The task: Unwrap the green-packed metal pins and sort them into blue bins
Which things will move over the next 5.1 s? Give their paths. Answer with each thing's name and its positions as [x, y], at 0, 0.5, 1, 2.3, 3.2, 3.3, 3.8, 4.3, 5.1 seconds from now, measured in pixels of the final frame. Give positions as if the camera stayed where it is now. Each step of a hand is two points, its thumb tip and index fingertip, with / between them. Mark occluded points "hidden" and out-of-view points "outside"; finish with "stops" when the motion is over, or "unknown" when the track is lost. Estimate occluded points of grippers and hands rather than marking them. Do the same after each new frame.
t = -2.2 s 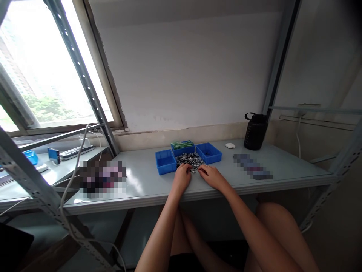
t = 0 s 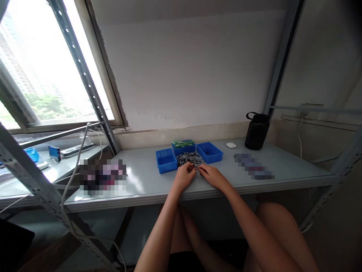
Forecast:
right hand: [200, 169]/[196, 171] [200, 169]/[196, 168] [199, 169]/[198, 172] [200, 170]/[198, 172] [201, 171]/[201, 172] [204, 172]/[201, 170] [207, 184]/[207, 182] [207, 191]/[201, 185] [203, 172]/[198, 167]

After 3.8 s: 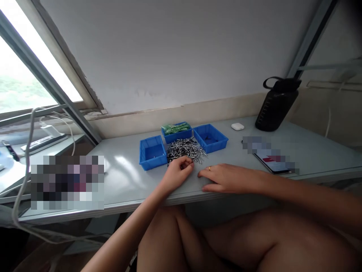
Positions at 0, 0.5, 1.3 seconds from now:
right hand: [205, 192]/[204, 185] [205, 199]/[196, 189] [198, 172]/[193, 164]

